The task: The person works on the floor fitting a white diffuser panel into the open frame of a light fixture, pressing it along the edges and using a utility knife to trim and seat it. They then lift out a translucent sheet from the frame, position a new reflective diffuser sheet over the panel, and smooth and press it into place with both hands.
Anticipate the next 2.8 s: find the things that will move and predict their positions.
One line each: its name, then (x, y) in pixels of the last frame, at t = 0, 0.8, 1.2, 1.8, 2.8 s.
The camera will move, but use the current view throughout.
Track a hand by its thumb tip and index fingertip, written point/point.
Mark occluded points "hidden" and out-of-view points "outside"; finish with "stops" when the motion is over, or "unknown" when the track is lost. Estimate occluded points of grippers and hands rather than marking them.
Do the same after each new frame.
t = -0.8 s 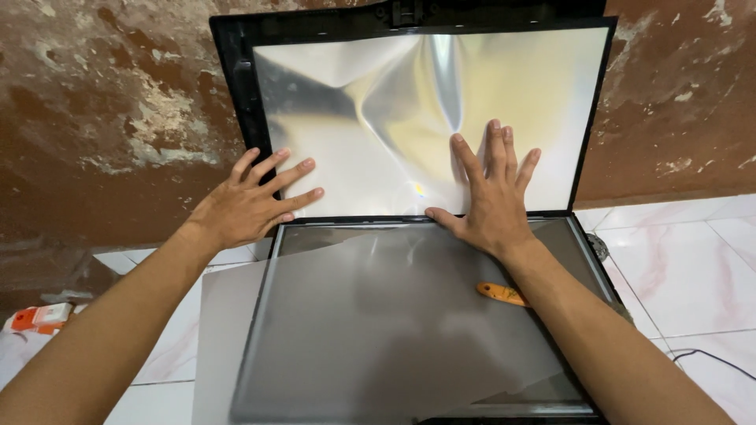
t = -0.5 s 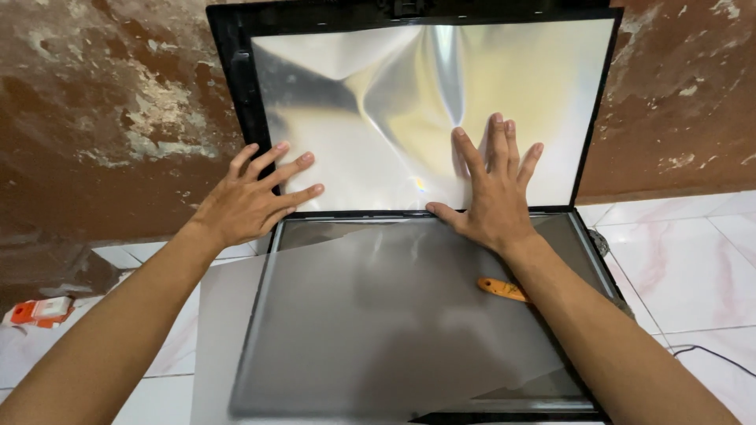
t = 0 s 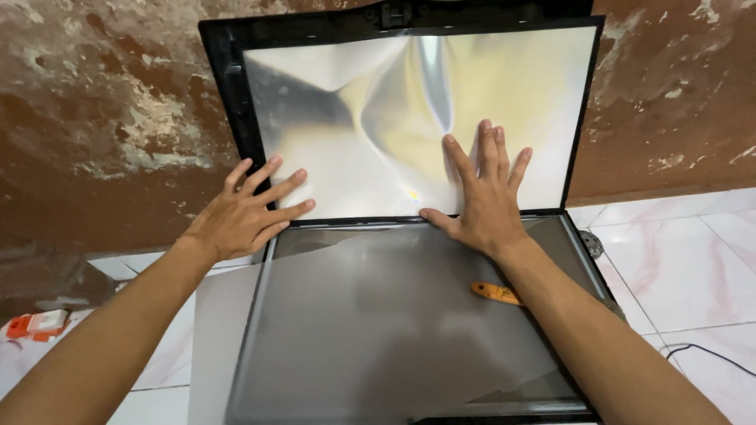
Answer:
left hand: (288, 222)/(314, 206) (292, 213)/(308, 206) (288, 215)/(302, 205) (281, 209)/(305, 204) (272, 217)/(303, 203)

